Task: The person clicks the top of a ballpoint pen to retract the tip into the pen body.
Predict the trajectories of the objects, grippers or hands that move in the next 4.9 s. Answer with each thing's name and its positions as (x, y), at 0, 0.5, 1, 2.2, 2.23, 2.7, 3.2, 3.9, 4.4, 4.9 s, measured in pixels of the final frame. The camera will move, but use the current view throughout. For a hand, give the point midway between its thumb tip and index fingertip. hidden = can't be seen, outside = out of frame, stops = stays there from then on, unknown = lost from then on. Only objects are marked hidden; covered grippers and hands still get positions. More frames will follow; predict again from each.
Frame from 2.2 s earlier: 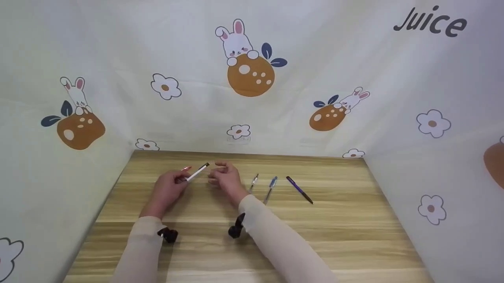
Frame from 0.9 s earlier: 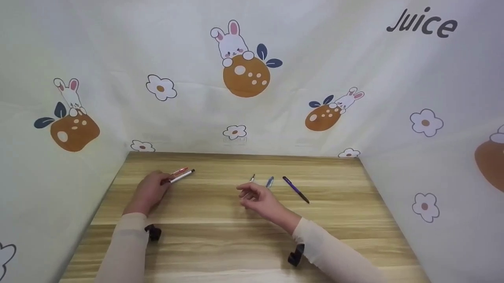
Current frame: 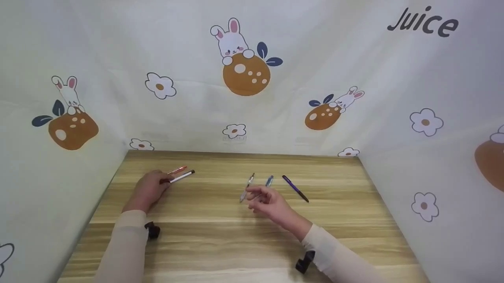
gray and white click pen: (247, 187) (247, 187) (247, 187) (247, 187) (247, 187) (247, 187) (246, 186) (247, 184) (252, 182) (257, 182)
left hand: (168, 184) (168, 183) (186, 180) (228, 187) (230, 188) (244, 191) (244, 193) (244, 192) (250, 189) (254, 190)
right hand: (245, 199) (251, 197) (262, 194) (275, 195) (275, 195) (274, 196) (275, 197) (275, 197) (274, 182) (269, 174)

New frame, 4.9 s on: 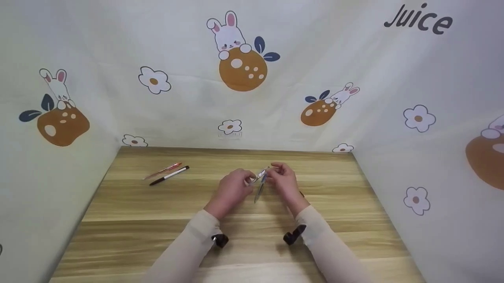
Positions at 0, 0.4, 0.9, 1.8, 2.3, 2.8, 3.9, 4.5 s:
gray and white click pen: (256, 178) (256, 180) (256, 181) (255, 180) (255, 181) (255, 181) (253, 182) (238, 180)
left hand: (250, 186) (252, 187) (251, 187) (251, 191) (252, 190) (252, 191) (251, 191) (234, 189)
right hand: (265, 170) (263, 171) (261, 170) (252, 167) (250, 166) (250, 167) (251, 167) (237, 165)

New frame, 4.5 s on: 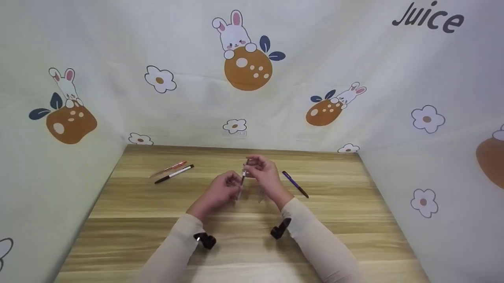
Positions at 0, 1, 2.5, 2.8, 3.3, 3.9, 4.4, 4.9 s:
gray and white click pen: (243, 179) (222, 177) (196, 176) (192, 176) (185, 175) (182, 178) (180, 180) (186, 178)
left hand: (238, 188) (214, 185) (189, 183) (185, 182) (178, 180) stops
right hand: (241, 164) (223, 165) (209, 168) (215, 172) (231, 188) (243, 196) (247, 200) (251, 198)

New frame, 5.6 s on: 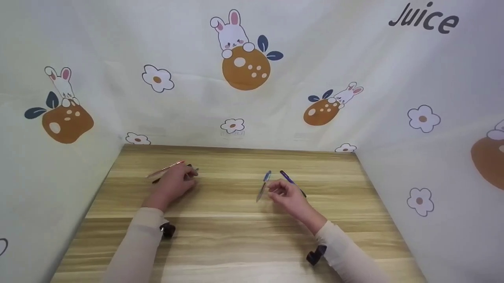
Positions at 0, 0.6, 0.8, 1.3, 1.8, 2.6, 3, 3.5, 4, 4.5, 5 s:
clear pen with light blue clip: (263, 186) (263, 186) (263, 186) (263, 186) (263, 186) (265, 184) (265, 184) (267, 184) (269, 182) (273, 180) (274, 181)
left hand: (193, 181) (225, 189) (231, 191) (244, 191) (254, 188) (262, 188) (261, 191) (262, 191) (264, 189) (266, 187) (269, 187)
right hand: (266, 193) (278, 196) (280, 196) (280, 190) (280, 179) (281, 177) (281, 178) (280, 179) (281, 179) (284, 174) (282, 173)

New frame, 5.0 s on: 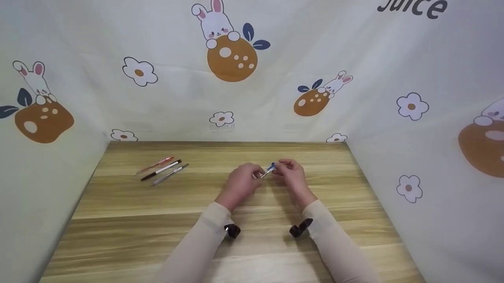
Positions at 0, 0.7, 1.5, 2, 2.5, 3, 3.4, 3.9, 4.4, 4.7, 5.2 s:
clear pen with light blue clip: (263, 175) (264, 175) (263, 177) (260, 179) (260, 180) (258, 180) (259, 179) (260, 177) (257, 178) (253, 177) (238, 179)
left hand: (260, 180) (260, 181) (260, 184) (257, 184) (258, 186) (258, 187) (257, 185) (258, 185) (255, 186) (251, 185) (235, 186)
right hand: (274, 165) (272, 165) (265, 165) (260, 164) (256, 163) (254, 162) (255, 161) (256, 161) (254, 161) (251, 160) (239, 162)

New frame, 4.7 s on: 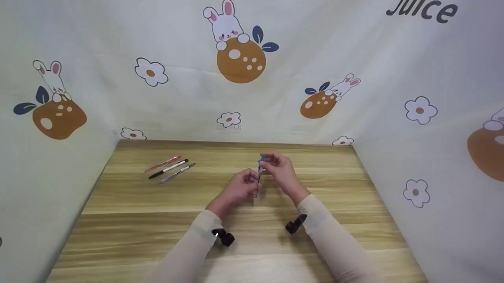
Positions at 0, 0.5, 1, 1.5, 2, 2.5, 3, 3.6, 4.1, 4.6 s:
clear pen with light blue clip: (259, 178) (244, 179) (232, 176) (220, 175) (210, 174) (205, 173) (195, 173) (188, 176) stops
left hand: (257, 186) (241, 186) (227, 183) (216, 183) (206, 179) (201, 178) (191, 178) (181, 182) stops
right hand: (257, 161) (245, 162) (235, 162) (225, 162) (217, 162) (214, 162) (222, 165) (236, 181) (240, 184) (241, 183)

